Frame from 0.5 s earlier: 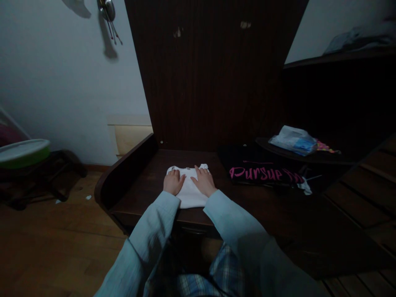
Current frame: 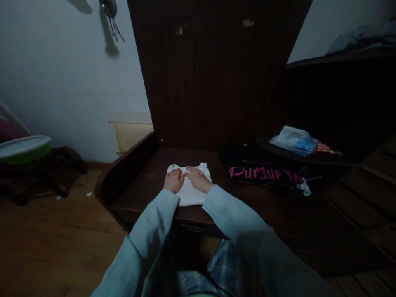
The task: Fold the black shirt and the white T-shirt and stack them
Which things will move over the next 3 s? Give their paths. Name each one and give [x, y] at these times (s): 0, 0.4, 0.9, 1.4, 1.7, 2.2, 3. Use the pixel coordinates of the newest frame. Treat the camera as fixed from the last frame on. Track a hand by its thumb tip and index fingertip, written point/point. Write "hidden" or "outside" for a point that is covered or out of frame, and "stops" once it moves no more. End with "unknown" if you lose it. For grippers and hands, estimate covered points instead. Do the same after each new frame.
folded white T-shirt: [189, 186] [189, 186] [189, 190] [191, 193] [188, 198] [218, 162] [249, 158]
left hand: [183, 176]/[182, 172] [183, 177]/[181, 170] [172, 175]/[167, 171] [171, 189]/[165, 177] [176, 195]/[174, 184] [203, 162]/[201, 148] [235, 158]/[232, 153]
right hand: [192, 179]/[183, 175] [190, 179]/[184, 174] [204, 173]/[205, 165] [205, 188]/[211, 187] [203, 187]/[205, 184] [235, 153]/[234, 137] [262, 146]/[262, 138]

